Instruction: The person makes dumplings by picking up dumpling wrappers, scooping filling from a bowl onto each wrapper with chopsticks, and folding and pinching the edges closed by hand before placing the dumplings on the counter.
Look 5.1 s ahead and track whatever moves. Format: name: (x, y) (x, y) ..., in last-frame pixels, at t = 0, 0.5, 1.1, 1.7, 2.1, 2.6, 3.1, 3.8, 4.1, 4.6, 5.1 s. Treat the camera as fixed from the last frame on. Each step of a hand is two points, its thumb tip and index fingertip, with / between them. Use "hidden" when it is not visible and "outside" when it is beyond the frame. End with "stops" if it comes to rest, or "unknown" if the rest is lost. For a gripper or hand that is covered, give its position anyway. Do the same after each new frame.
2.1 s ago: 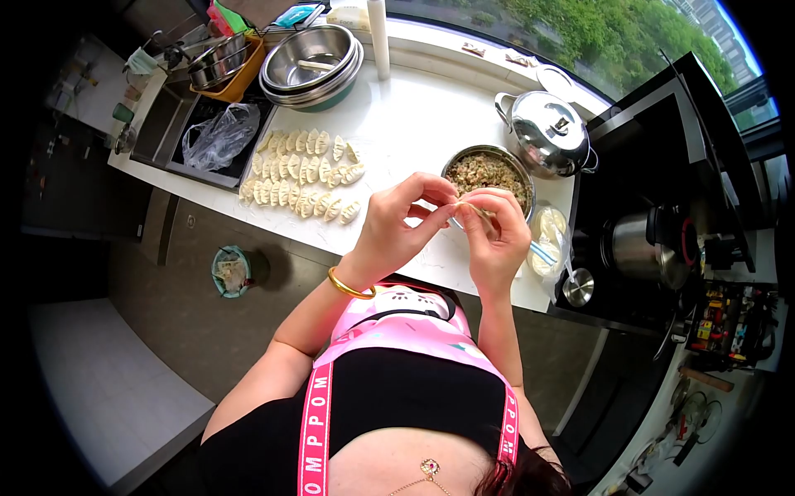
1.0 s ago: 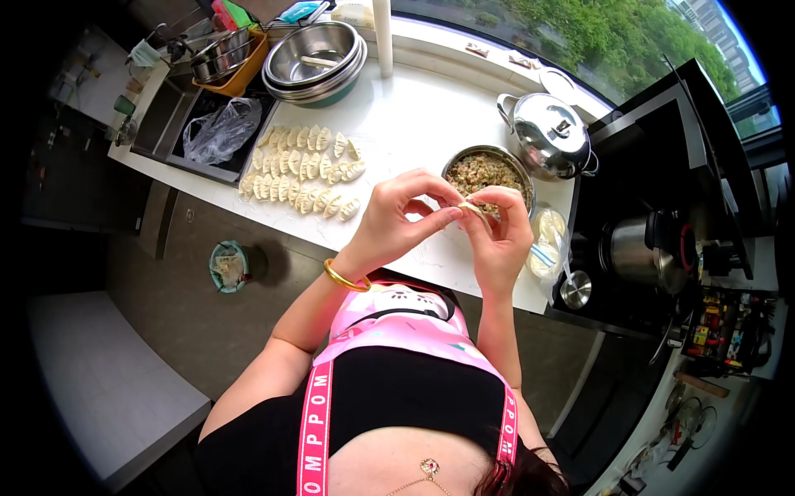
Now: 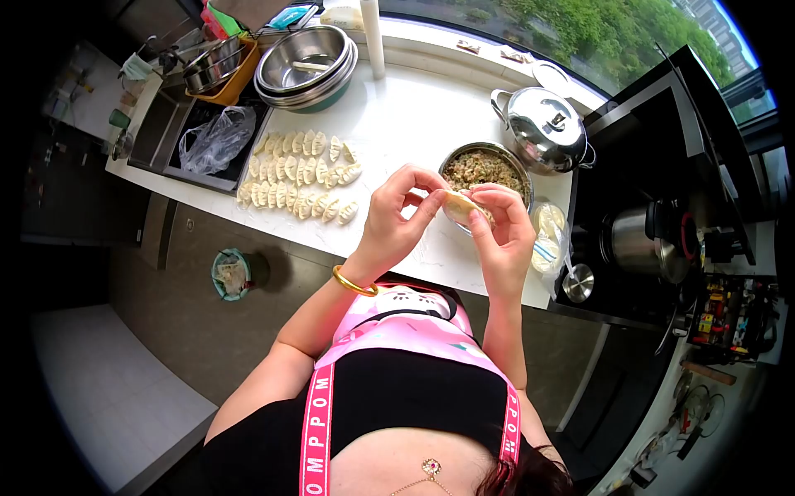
pleated dumpling: (463, 206) (460, 204) (455, 203) (446, 202) (454, 204) (459, 205) (453, 204) (451, 203) (457, 205) (440, 206) (395, 203)
left hand: (445, 197)/(441, 190) (452, 201)/(450, 194) (449, 208)/(452, 194) (438, 205)/(441, 182) (447, 206)/(453, 195) (451, 206)/(459, 199) (450, 209)/(450, 195) (441, 201)/(447, 188) (448, 206)/(451, 196) (444, 212)/(442, 191) (402, 218)/(402, 193)
right hand: (470, 211)/(477, 198) (473, 208)/(479, 203) (457, 207)/(464, 200) (450, 206)/(458, 199) (469, 211)/(476, 206) (458, 215)/(470, 206) (460, 206)/(468, 205) (465, 210)/(474, 204) (460, 212)/(469, 208) (451, 207)/(457, 204) (407, 197)/(410, 197)

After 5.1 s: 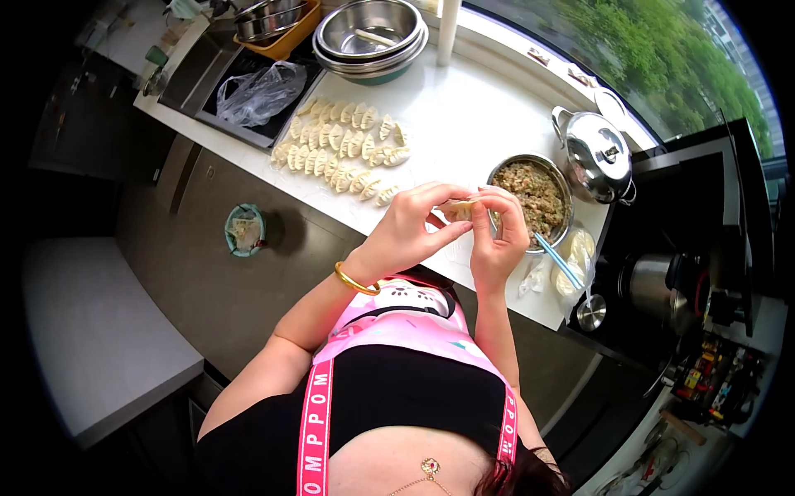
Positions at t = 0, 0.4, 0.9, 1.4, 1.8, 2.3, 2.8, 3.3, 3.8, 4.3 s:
pleated dumpling: (462, 206) (406, 217) (398, 176) stops
round dumpling wrapper: hidden hidden hidden hidden hidden hidden hidden hidden (618, 294) (569, 301)
left hand: (468, 224)/(473, 198) (415, 223)/(419, 206) (400, 182)/(396, 174) (386, 174)/(384, 162) (431, 209)/(432, 198) (473, 245)/(475, 234) (473, 248)/(475, 237) (477, 254)/(477, 242) (505, 257)/(508, 244) (551, 249)/(579, 277)
right hand: (475, 202)/(479, 204) (418, 208)/(420, 207) (450, 232)/(451, 224) (493, 266)/(493, 261) (554, 302)/(554, 301) (576, 276)/(583, 271) (577, 281)/(583, 277) (581, 276)/(584, 277) (632, 305)/(632, 302) (593, 289)/(594, 284)

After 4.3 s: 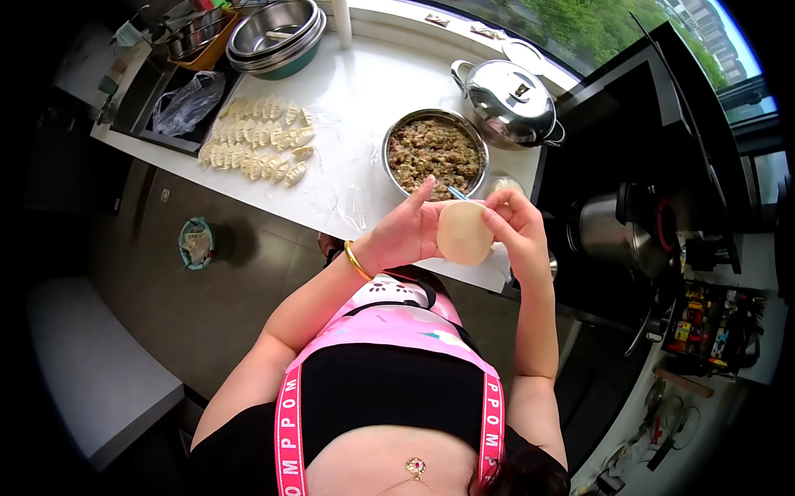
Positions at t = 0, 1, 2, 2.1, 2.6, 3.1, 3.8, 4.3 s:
round dumpling wrapper: (465, 232) (314, 168) (316, 152) (324, 148) (378, 141) (382, 152) (366, 138) (360, 135)
pair of light blue chopsticks: (457, 193) (482, 196) (475, 214) (479, 214) (501, 168) (403, 98) (435, 130) (441, 145)
left hand: (426, 175)/(478, 206) (266, 148)/(315, 146) (276, 123)/(322, 132) (284, 119)/(330, 128) (333, 102)/(387, 122) (339, 116)/(395, 129) (315, 111)/(375, 114) (305, 105)/(370, 113)
right hand: (488, 210)/(489, 205) (482, 185)/(476, 193) (495, 212)/(480, 214) (500, 213)/(485, 213) (547, 167)/(524, 174) (409, 107)/(413, 113) (503, 116)/(479, 136) (511, 138)/(483, 152)

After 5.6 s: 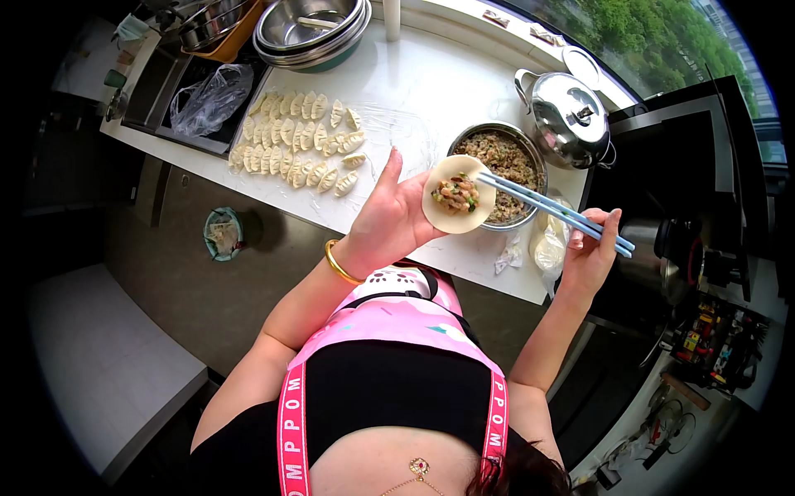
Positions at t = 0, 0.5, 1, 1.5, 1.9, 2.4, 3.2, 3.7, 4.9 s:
round dumpling wrapper: (458, 193) (455, 183) (469, 188) (462, 185) (465, 184) (463, 198) (454, 215) (461, 201) (461, 195)
pair of light blue chopsticks: (555, 211) (536, 235) (553, 229) stops
left hand: (394, 146)/(467, 167) (385, 136)/(461, 153) (401, 139)/(475, 155) (396, 139)/(471, 153) (402, 149)/(474, 158) (396, 148)/(470, 169) (400, 151)/(475, 185) (398, 143)/(473, 171) (475, 203)/(483, 182)
right hand: (621, 215)/(589, 221) (536, 225)/(532, 225) (468, 231)/(475, 222) (464, 220)/(471, 215) (466, 199)/(477, 199) (491, 212)/(505, 205) (479, 207)/(481, 198) (510, 204)/(521, 192) (478, 190)/(491, 191)

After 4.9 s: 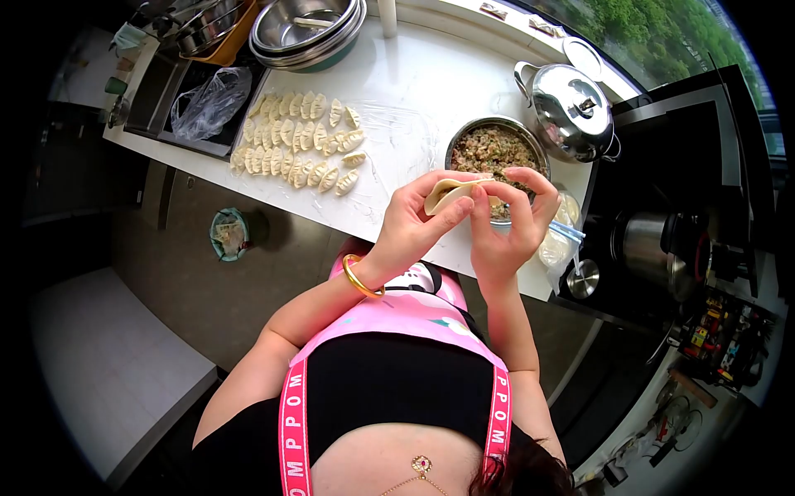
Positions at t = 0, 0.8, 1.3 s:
left hand: (469, 202)/(478, 180) (447, 184)/(468, 180) (443, 192)/(463, 190)
right hand: (473, 187)/(485, 189) (473, 195)/(501, 181) (455, 213)/(477, 193)

